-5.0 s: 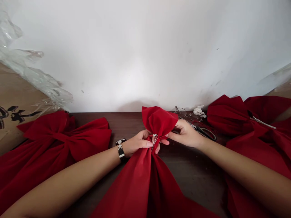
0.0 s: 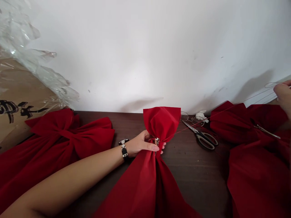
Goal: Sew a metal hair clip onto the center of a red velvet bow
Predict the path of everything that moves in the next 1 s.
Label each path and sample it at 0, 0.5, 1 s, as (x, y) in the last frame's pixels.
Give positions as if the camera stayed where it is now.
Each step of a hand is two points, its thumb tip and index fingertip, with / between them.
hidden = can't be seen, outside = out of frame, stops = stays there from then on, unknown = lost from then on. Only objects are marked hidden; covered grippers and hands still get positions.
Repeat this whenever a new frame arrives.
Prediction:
sewing needle with red thread: (272, 87) (252, 92) (248, 98)
right hand: (272, 91)/(274, 89) (254, 97)/(258, 95) (250, 101)/(257, 101)

